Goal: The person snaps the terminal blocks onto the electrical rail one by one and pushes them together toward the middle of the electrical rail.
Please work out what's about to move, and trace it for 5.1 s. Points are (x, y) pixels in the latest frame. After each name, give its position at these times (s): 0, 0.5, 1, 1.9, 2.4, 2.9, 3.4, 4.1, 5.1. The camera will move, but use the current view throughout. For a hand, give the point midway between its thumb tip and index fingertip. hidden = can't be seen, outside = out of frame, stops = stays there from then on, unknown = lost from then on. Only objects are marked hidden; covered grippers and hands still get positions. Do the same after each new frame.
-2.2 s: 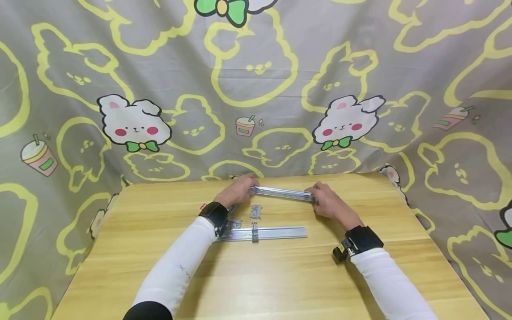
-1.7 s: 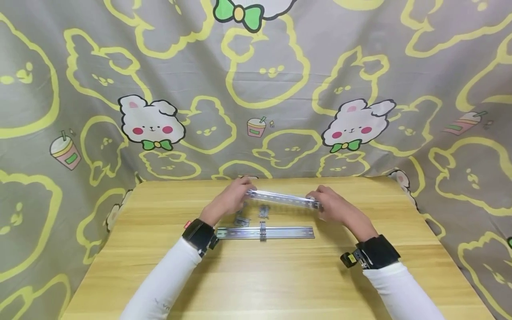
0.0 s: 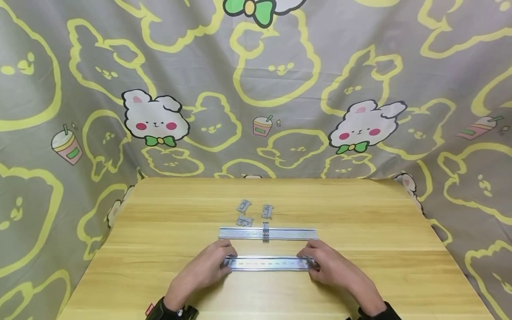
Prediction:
gray terminal block: (267, 212) (267, 212) (266, 211) (282, 208) (306, 229) (321, 249) (325, 260) (325, 261) (317, 261)
right hand: (305, 265) (281, 217) (267, 213) (281, 210) (305, 231) (322, 252) (326, 263) (326, 266) (318, 264)

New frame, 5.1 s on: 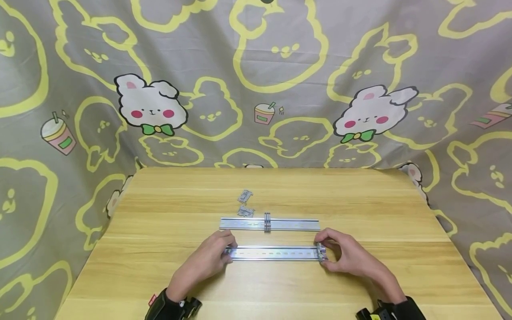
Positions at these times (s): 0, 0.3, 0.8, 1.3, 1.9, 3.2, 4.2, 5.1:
gray terminal block: (320, 253) (310, 252) (294, 253) (279, 252) (268, 252) stops
right hand: (321, 256) (310, 257) (294, 256) (278, 256) (268, 256) (266, 225) (244, 215) (244, 208)

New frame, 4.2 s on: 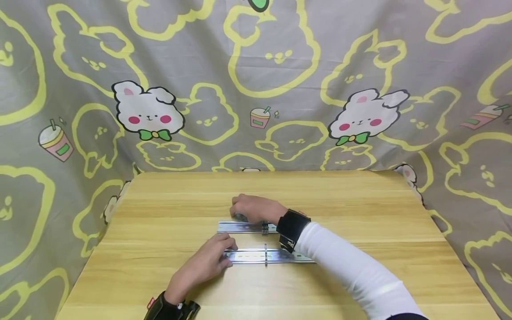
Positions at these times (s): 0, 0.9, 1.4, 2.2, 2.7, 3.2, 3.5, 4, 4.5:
gray terminal block: (241, 216) (243, 207) (271, 223) (320, 247) (330, 252) (327, 253) (326, 253) (322, 253) (310, 254)
right hand: (241, 218) (241, 211) (268, 225) (320, 246) (331, 253) (329, 256) (329, 256) (323, 256) (311, 256)

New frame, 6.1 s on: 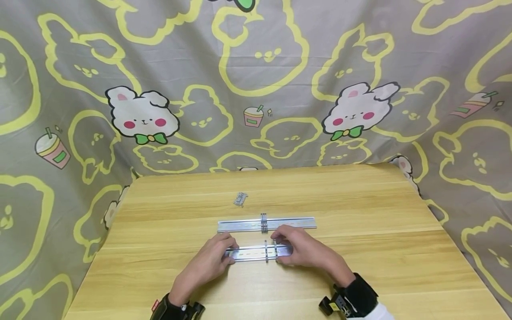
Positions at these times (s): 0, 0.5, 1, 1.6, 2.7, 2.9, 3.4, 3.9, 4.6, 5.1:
gray terminal block: (241, 199) (241, 199) (241, 199) (241, 199) (235, 200) (235, 199) (245, 204) (279, 224) (318, 242) (325, 247)
right hand: (276, 253) (270, 254) (272, 247) (244, 197) (235, 206) (234, 204) (242, 207) (277, 227) (318, 244) (327, 249)

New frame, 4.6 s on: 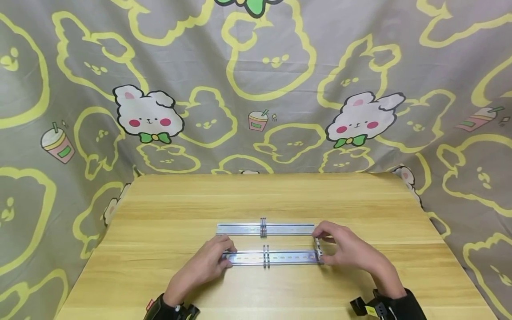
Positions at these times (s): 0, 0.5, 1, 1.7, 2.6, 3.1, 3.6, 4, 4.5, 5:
gray terminal block: (318, 249) (325, 255) (324, 254) (310, 255) (299, 256) (294, 256) (288, 256) (282, 256) (277, 257) (271, 256)
right hand: (319, 251) (327, 257) (325, 259) (311, 259) (299, 259) (293, 260) (288, 259) (282, 259) (275, 259) (270, 257)

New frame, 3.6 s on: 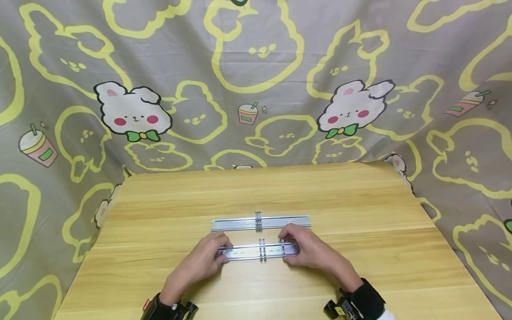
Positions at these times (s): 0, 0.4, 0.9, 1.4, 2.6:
gray terminal block: (283, 250) (277, 250) (272, 250) (266, 250) (264, 250)
right hand: (283, 252) (277, 253) (270, 253) (265, 251) (261, 249)

